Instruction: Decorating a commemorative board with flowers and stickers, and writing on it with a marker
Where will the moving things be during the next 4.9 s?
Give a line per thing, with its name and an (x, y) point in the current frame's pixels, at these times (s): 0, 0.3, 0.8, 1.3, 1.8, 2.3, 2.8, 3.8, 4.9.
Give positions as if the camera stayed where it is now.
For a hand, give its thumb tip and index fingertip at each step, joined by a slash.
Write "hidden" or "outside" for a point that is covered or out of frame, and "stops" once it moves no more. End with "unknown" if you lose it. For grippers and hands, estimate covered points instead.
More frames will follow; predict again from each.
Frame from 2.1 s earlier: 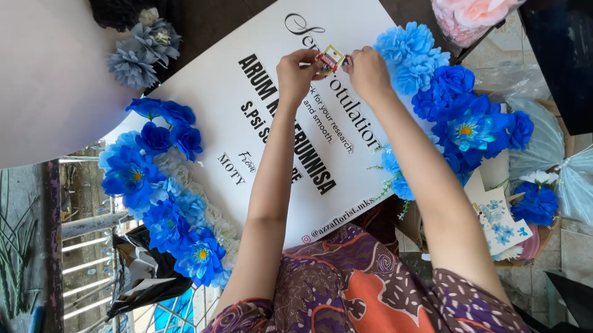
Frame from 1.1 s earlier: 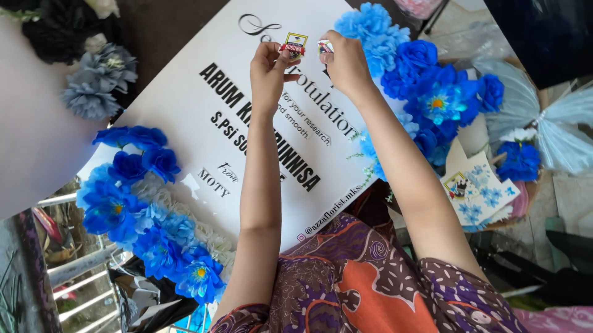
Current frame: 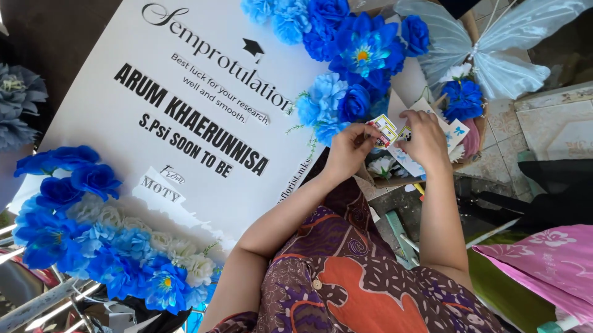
small shield logo sticker: (382, 131) (392, 127) (397, 118) (266, 125) (251, 164) (259, 163) (283, 166) (233, 141) (203, 32)
small shield logo sticker: hidden hidden (388, 110) (253, 119) hidden hidden hidden hidden hidden
large shield logo sticker: (405, 136) (413, 139) (435, 111) (297, 88) (230, 39) (231, 42) (199, 49) (199, 49) (202, 9)
left hand: (373, 140)/(378, 137) (382, 135)/(389, 133) (389, 128)/(380, 106) (263, 136)/(241, 124) (251, 176)/(235, 163) (256, 173)/(244, 161) (277, 178)/(266, 163) (233, 152)/(209, 140) (195, 45)/(190, 30)
right hand: (398, 146)/(403, 118) (411, 132)/(412, 125) (449, 108)/(465, 101) (317, 89)/(319, 81) (247, 31)/(239, 24) (249, 32)/(247, 30) (273, 118)/(270, 111) (265, 118)/(261, 106) (215, 11)/(218, 4)

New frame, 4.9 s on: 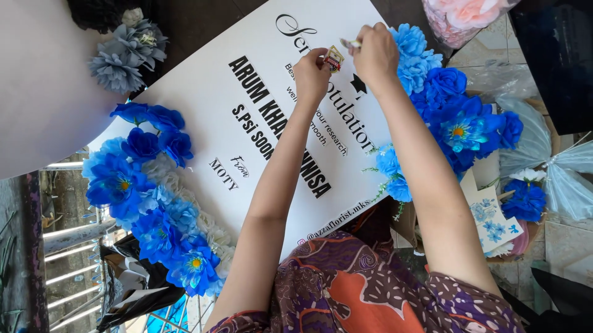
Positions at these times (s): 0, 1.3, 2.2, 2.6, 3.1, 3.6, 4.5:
small shield logo sticker: (334, 59) (355, 59) (355, 59) (355, 59) (355, 59) (361, 68) (353, 12)
large shield logo sticker: (350, 44) (486, 198) (539, 236) (516, 240) stops
left hand: (324, 67)/(325, 53) (444, 188)/(457, 177) (437, 216)/(444, 214) (374, 217)/(380, 209) (355, 217)/(363, 203) (331, 201)/(336, 191) (323, 115)/(327, 104)
right hand: (354, 47)/(360, 43) (481, 198)/(499, 188) (502, 222)/(511, 218) (426, 194)/(428, 191) (375, 80)/(376, 66) (367, 80)/(366, 51) (362, 6)/(361, 2)

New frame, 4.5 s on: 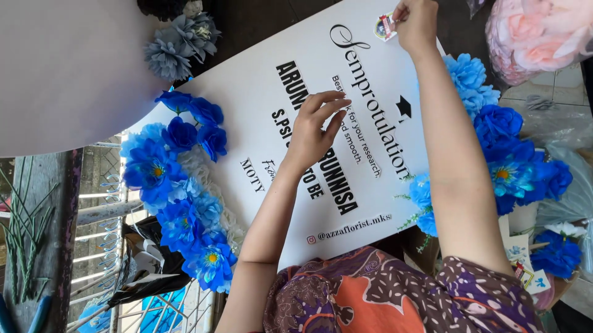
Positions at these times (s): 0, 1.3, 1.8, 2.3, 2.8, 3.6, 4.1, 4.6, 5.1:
small shield logo sticker: (385, 27) outside outside outside (379, 9) (376, 52) (377, 53) (380, 62) (381, 61)
left hand: (343, 114)/(349, 104) (347, 107)/(351, 97) (334, 122)/(339, 111) (335, 126)/(340, 115) (339, 133)/(344, 121) (345, 143)/(349, 133) (344, 145)/(348, 133) (341, 145)/(347, 134) (333, 145)/(339, 133)
right hand: (395, 23)/(395, 18) outside (399, 11)/outside (392, 23)/outside (394, 35)/(376, 17) (391, 63)/(375, 46) (395, 64)/(380, 48) (384, 75)/(377, 63) (390, 65)/(383, 48)

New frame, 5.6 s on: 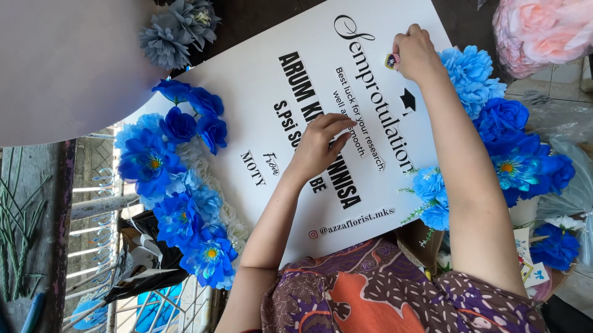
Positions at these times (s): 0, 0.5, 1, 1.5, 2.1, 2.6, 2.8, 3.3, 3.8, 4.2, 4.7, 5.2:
small shield logo sticker: (393, 61) (379, 51) (396, 122) (403, 165) (356, 189) (355, 173) (361, 163) (376, 152) (404, 132) (394, 100) (300, 27) (366, 122)
left hand: (348, 137)/(355, 125) (365, 72)/(365, 56) (396, 119)/(395, 116) (398, 161)/(400, 160) (347, 183)/(349, 181) (352, 169)/(352, 165) (353, 162)/(351, 159) (365, 153)/(361, 154) (396, 138)/(392, 131) (383, 110)/(377, 98) (291, 34)/(286, 31) (347, 130)/(354, 125)
right hand: (400, 65)/(398, 53) (395, 59)/(392, 53) (408, 129)/(407, 118) (416, 165)/(416, 159) (389, 170)/(391, 164) (367, 170)/(370, 168) (372, 161)/(376, 160) (391, 150)/(388, 147) (473, 173)/(471, 165) (466, 172)/(466, 165) (413, 167)/(417, 160) (452, 172)/(448, 165)

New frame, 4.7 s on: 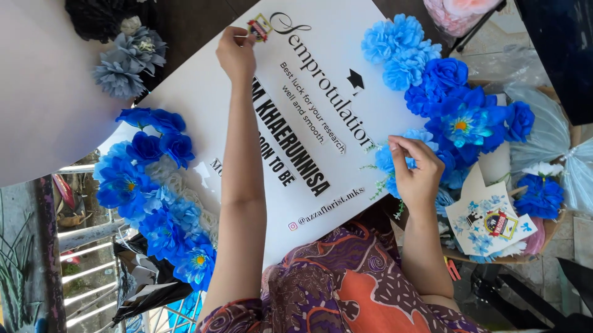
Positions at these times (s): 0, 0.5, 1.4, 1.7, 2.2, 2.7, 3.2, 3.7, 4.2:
small shield logo sticker: (258, 29) (341, 109) (383, 183) (382, 182) (366, 176) (363, 174) (308, 49) (344, 50) (349, 49)
left hand: (251, 37)/(246, 35) (323, 120)/(329, 114) (372, 191)/(371, 188) (371, 191)/(370, 188) (355, 184)/(350, 180) (353, 182)/(348, 179) (301, 59)/(292, 50) (335, 63)/(330, 53) (346, 59)/(337, 41)
right hand: (390, 144)/(392, 137) (427, 142)/(423, 136) (446, 190)/(439, 185) (435, 195)/(429, 189) (414, 199)/(409, 195) (416, 196)/(410, 192) (406, 159)/(406, 150) (364, 60)/(357, 50) (364, 78)/(364, 64)

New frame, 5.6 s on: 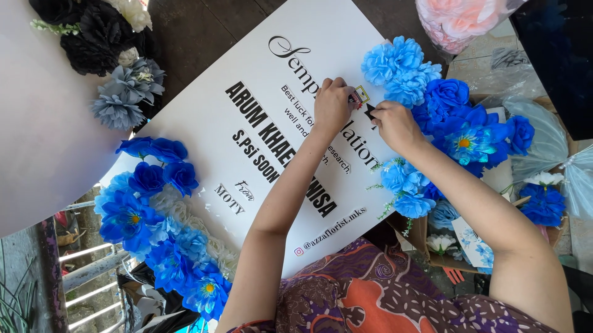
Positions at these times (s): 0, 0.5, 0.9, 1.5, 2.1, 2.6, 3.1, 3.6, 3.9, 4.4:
black graduation cap cutout: (371, 112) (373, 117) (369, 117) (369, 115) (377, 116) (374, 112) (364, 101) (352, 87) (357, 83) (355, 78)
left hand: (354, 107)/(352, 92) (336, 104)/(335, 90) (351, 118)/(355, 109) (351, 118)/(354, 108) (337, 112)/(343, 101) (335, 124)/(340, 115) (360, 112)/(357, 110) (314, 67)/(319, 55) (346, 86)/(358, 71) (343, 76)/(349, 63)
right hand: (373, 119)/(371, 115) (386, 117)/(378, 118) (372, 125)/(367, 121) (370, 124)/(368, 120) (384, 119)/(378, 113) (373, 123)/(373, 119) (372, 118)/(365, 110) (367, 93)/(361, 84) (360, 111)/(357, 109) (363, 113)/(360, 113)

